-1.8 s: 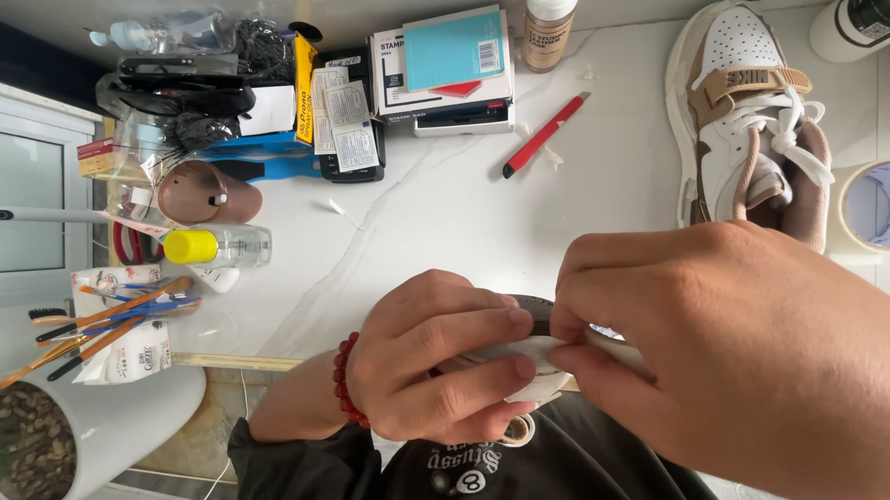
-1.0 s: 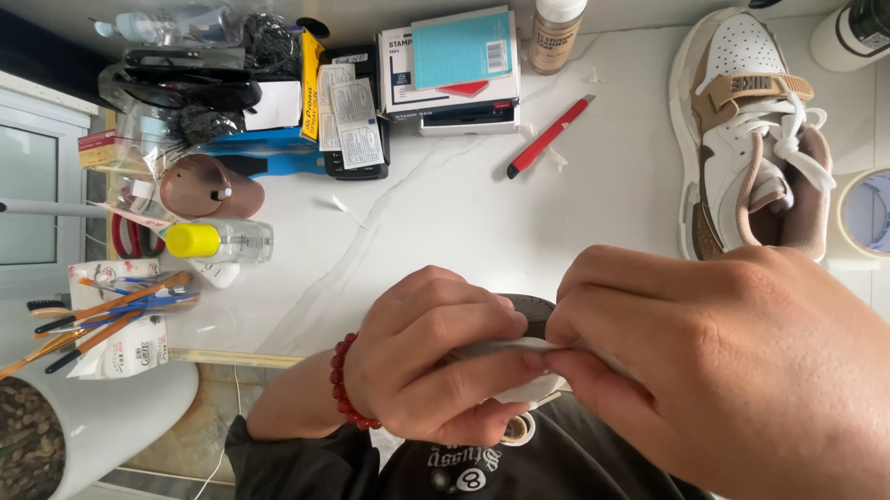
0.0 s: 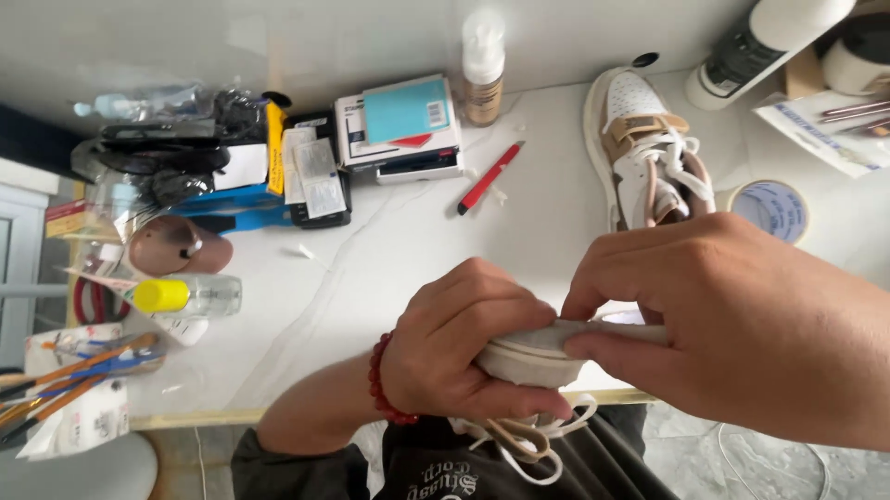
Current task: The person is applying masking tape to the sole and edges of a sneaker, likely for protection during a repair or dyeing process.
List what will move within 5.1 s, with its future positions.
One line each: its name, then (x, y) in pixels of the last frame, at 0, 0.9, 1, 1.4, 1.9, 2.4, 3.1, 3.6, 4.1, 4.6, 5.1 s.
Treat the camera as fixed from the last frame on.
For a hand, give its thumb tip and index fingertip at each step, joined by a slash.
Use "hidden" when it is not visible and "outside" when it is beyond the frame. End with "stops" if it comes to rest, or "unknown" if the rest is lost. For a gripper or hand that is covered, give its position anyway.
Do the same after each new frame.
white and beige sneaker with taped sole: (531, 361) (506, 381) (505, 381) (500, 377) (506, 375) (502, 372) (478, 381) (486, 395) (489, 393) (476, 373) (474, 356)
roll of masking tape: (623, 325) hidden hidden hidden (618, 367) (612, 360) (612, 352) (613, 349) (601, 360) (626, 416) (614, 414)
left hand: (575, 415)/(542, 309) (536, 440)/(528, 350) (536, 441)/(521, 357) (522, 443)/(504, 366) (513, 448)/(505, 356) (501, 445)/(503, 363) (484, 425)/(493, 338) (499, 459)/(498, 355) (485, 436)/(496, 362) (459, 387)/(495, 350) (469, 340)/(482, 332)
right hand: (570, 350)/(583, 319) (570, 381)/(563, 361) (567, 381)/(563, 362) (555, 379)/(554, 357) (570, 375)/(571, 360) (559, 381)/(579, 370) (557, 380)/(564, 356) (560, 391)/(576, 364) (553, 406)/(572, 388) (532, 400)/(561, 404) (523, 376)/(549, 382)

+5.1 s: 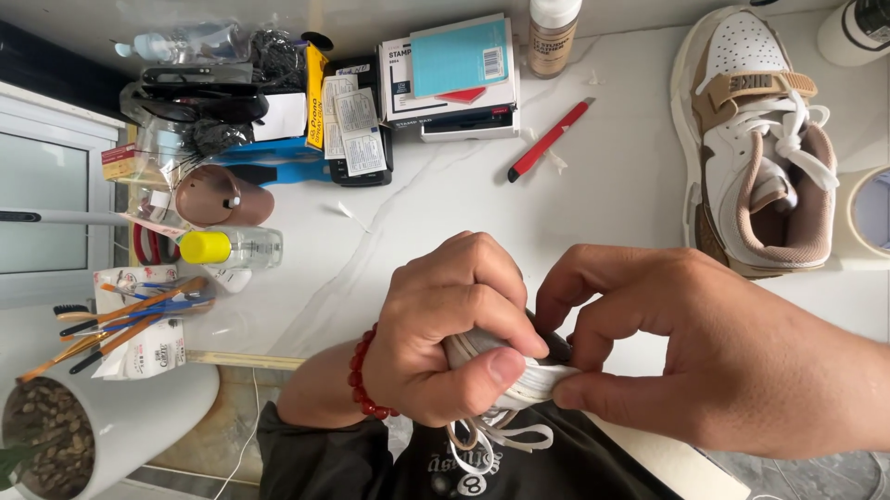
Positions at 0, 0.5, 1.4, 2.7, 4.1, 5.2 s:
white and beige sneaker with taped sole: (517, 375) (532, 372) (509, 355) (486, 299) (487, 319) (477, 328)
roll of masking tape: (674, 465) (660, 456) (635, 442) (622, 421) (620, 424) (590, 392)
left hand: (514, 355)/(529, 349) (520, 337)/(543, 330) (516, 331)/(532, 319) (517, 314)/(514, 290) (512, 308)/(524, 297) (479, 292)/(506, 285)
right hand: (570, 401)/(598, 410) (574, 394)/(598, 397) (562, 387)/(579, 374) (563, 351)/(577, 344) (556, 358)/(561, 341) (529, 336)/(534, 326)

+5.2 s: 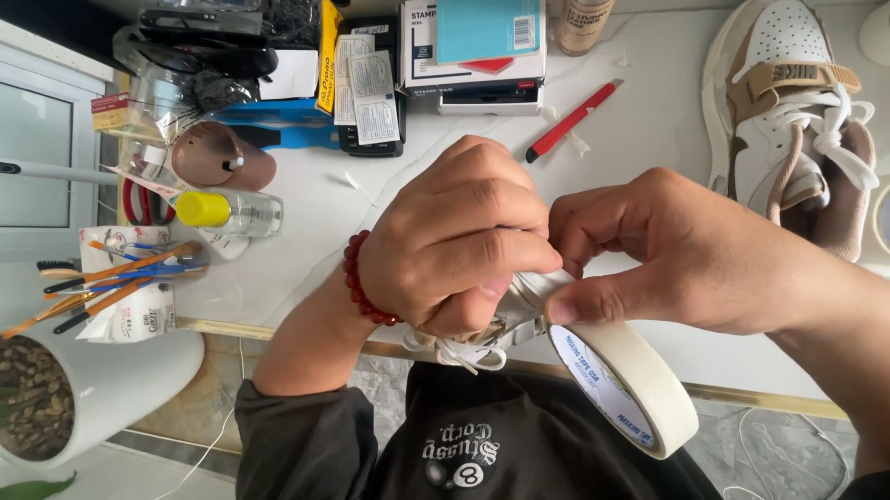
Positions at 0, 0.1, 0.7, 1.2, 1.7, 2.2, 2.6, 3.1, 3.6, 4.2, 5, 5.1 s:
white and beige sneaker with taped sole: (512, 306) (511, 306) (510, 291) (506, 275) (509, 276) (519, 287) (522, 285) (507, 275) (509, 263) (515, 264) (511, 261) (506, 262)
roll of masking tape: (622, 381) (622, 384) (626, 395) (612, 395) (626, 397) (631, 395) (634, 408) (628, 402) (624, 390) (627, 394) (622, 382) (617, 384)
left hand: (516, 268)/(547, 262) (504, 264)/(544, 256) (512, 269)/(540, 258) (511, 278)/(525, 262) (529, 278)/(531, 247) (506, 262)/(537, 255) (508, 262)/(530, 254) (520, 265)/(526, 250) (522, 258)/(520, 243) (513, 263)/(520, 245) (527, 267)/(537, 269) (540, 269)/(540, 262)
right hand: (559, 319)/(563, 308) (562, 321)/(568, 314) (562, 315)/(567, 311) (552, 317)/(563, 308) (568, 316)/(584, 305) (578, 323)/(579, 299) (570, 326)/(586, 321) (571, 321)/(606, 311) (579, 304)/(559, 284) (588, 318)/(580, 299) (584, 321)/(539, 281) (582, 321)/(544, 284)

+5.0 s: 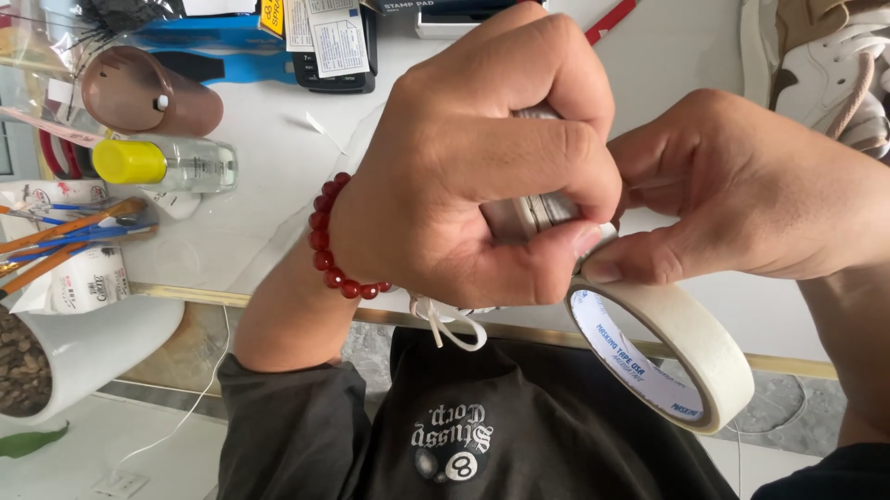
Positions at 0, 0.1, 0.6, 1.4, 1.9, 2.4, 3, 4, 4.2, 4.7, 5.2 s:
white and beige sneaker with taped sole: (535, 211) (528, 213) (540, 177) (539, 196) (542, 208) (550, 204) (545, 167) (538, 172) (540, 178) stops
roll of masking tape: (659, 353) (652, 354) (648, 355) (655, 352) (654, 356) (653, 347) (631, 332) (616, 338) (614, 331) (623, 321) (615, 324)
left hand: (554, 219)/(572, 220) (571, 221)/(574, 212) (571, 240)/(594, 225) (546, 214)/(592, 200) (552, 202)/(596, 205) (546, 206)/(587, 199) (566, 216)/(613, 184) (532, 234)/(575, 202) (537, 241)/(584, 192) (526, 232)/(583, 188) (540, 217)/(572, 181)
right hand: (613, 283)/(559, 235) (611, 282)/(564, 240) (611, 274)/(578, 263) (610, 271)/(565, 238) (610, 279)/(570, 237) (611, 273)/(567, 222) (605, 257)/(580, 220) (592, 260)/(558, 209) (594, 253)/(563, 210) (602, 249)/(578, 219) (600, 241)/(579, 221)

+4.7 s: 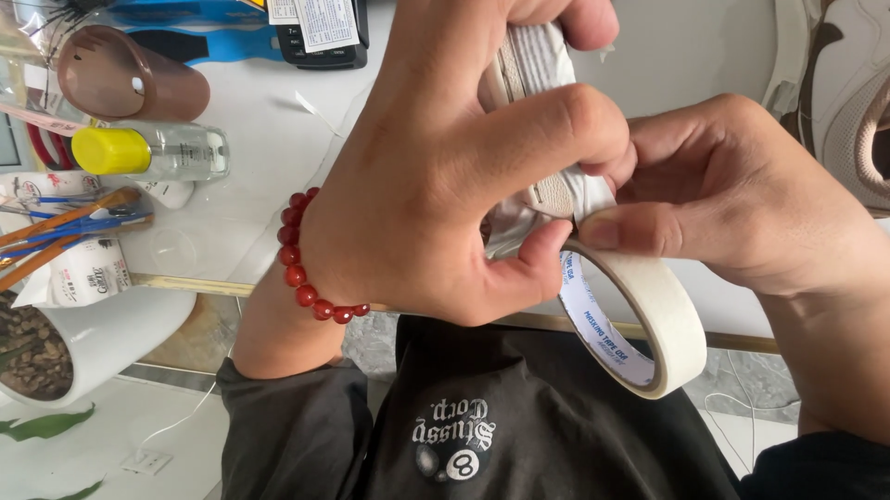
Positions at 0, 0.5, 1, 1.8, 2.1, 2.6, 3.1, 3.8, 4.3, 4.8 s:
white and beige sneaker with taped sole: (535, 167) (535, 165) (541, 171) (549, 159) (548, 166) (543, 166) (545, 167) (531, 159) (522, 156) (506, 154)
roll of masking tape: (630, 317) (621, 319) (626, 319) (614, 320) (607, 318) (605, 318) (593, 317) (594, 301) (578, 301) (591, 292)
left hand: (517, 224)/(576, 175) (532, 208)/(563, 168) (518, 213)/(564, 169) (535, 177)/(569, 142) (535, 194)/(565, 145) (512, 192)/(566, 136) (536, 188)/(568, 141) (530, 177)/(554, 117) (528, 163)/(540, 116) (513, 161)/(528, 94)
right hand: (606, 238)/(579, 205) (603, 228)/(581, 208) (603, 232)/(577, 204) (611, 231)/(587, 209) (597, 235)/(577, 213) (594, 233)/(574, 214) (590, 237)/(577, 219) (595, 218)/(576, 200) (572, 229)/(545, 184) (584, 204)/(568, 189)

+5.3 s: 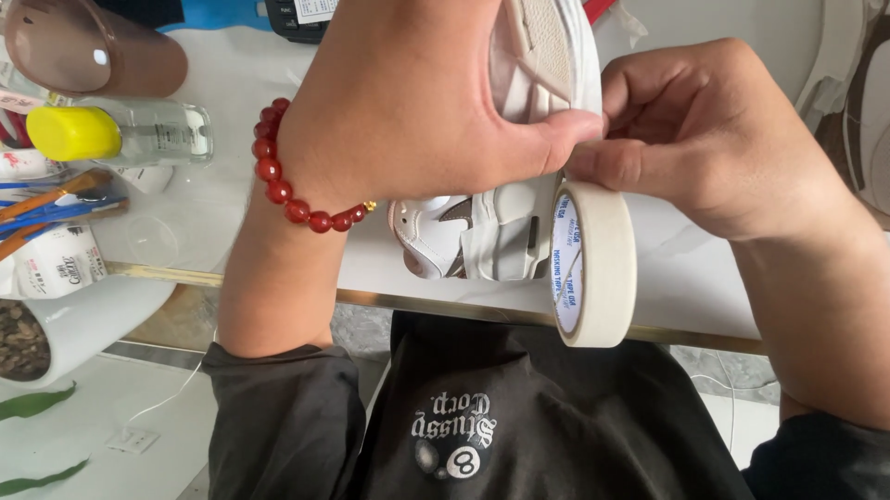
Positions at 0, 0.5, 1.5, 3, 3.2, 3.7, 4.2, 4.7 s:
white and beige sneaker with taped sole: (512, 146) (504, 155) (515, 132) (495, 134) (492, 133) (496, 132) (501, 143) (495, 149)
roll of masking tape: (592, 264) (615, 279) (622, 279) (617, 265) (610, 269) (608, 277) (597, 267) (596, 264)
left hand: (554, 116)/(548, 13) (555, 123)/(554, 21) (505, 132)/(545, 33) (473, 129)/(506, 34) (476, 125)/(501, 30) (498, 138)/(512, 29) (514, 167)/(525, 30) (508, 97)/(522, 29)
right hand: (581, 160)/(577, 148) (601, 186)/(579, 149) (582, 176)/(568, 164) (575, 163)/(588, 181) (567, 166)/(581, 176) (569, 173)/(572, 174) (565, 176)/(562, 160) (558, 174)/(563, 141)

